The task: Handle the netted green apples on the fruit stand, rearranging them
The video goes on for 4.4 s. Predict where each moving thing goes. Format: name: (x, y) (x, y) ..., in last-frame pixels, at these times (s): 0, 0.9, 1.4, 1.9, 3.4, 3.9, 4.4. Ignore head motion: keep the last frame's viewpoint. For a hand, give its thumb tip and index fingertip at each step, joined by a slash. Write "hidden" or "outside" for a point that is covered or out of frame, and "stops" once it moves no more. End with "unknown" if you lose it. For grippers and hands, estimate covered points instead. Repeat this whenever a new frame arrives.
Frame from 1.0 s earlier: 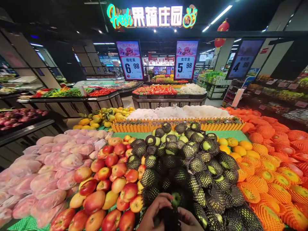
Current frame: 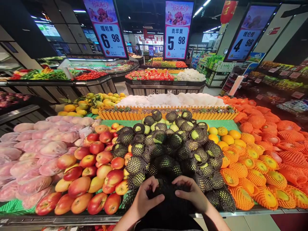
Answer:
green apple: hidden hidden hidden hidden (170, 120) (170, 119) (168, 131)
black foam fruit net: (167, 194) (202, 186) (208, 181) (210, 179) (212, 176) (201, 168) (188, 159)
left hand: (162, 195)/(151, 193) (175, 128)/(174, 127) (177, 130)/(175, 129) (171, 122)/(169, 119) (171, 120)/(171, 118) (172, 123)/(172, 115) (163, 122)/(173, 129)
right hand: (175, 194)/(173, 186) (207, 168)/(206, 165) (212, 164)/(211, 163) (214, 163)/(213, 163) (218, 166)/(217, 162) unknown

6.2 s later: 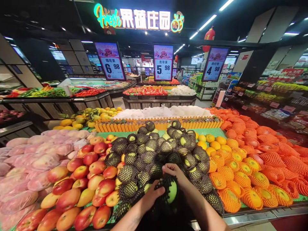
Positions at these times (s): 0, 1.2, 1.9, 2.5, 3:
green apple: (170, 190) (169, 176) (161, 174) (171, 176) (184, 164)
black foam fruit net: (166, 189) (168, 177) (161, 176) (171, 176) (184, 164)
left hand: (164, 187)/(166, 183) (160, 164)/(161, 169) (162, 187)/(158, 162) (170, 190)/(166, 173) (151, 178)/(153, 177)
right hand: (162, 167)/(166, 175) (172, 176)/(168, 172) (171, 193)/(171, 164) (175, 182)/(175, 166) (188, 163)/(184, 160)

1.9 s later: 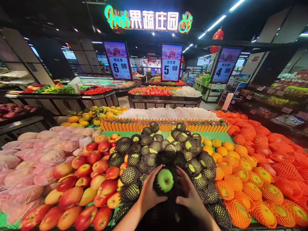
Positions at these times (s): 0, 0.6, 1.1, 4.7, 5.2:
green apple: (165, 180) (176, 183) (190, 170) hidden hidden
black foam fruit net: (165, 182) (176, 183) (190, 170) hidden hidden
black foam fruit net: hidden hidden hidden (143, 223) (136, 228)
left hand: (166, 194)/(162, 167) (175, 200)/(171, 181) (155, 184)/(157, 183) unknown
right hand: (176, 203)/(176, 170) (180, 191)/(180, 172) (194, 170)/(190, 166) unknown

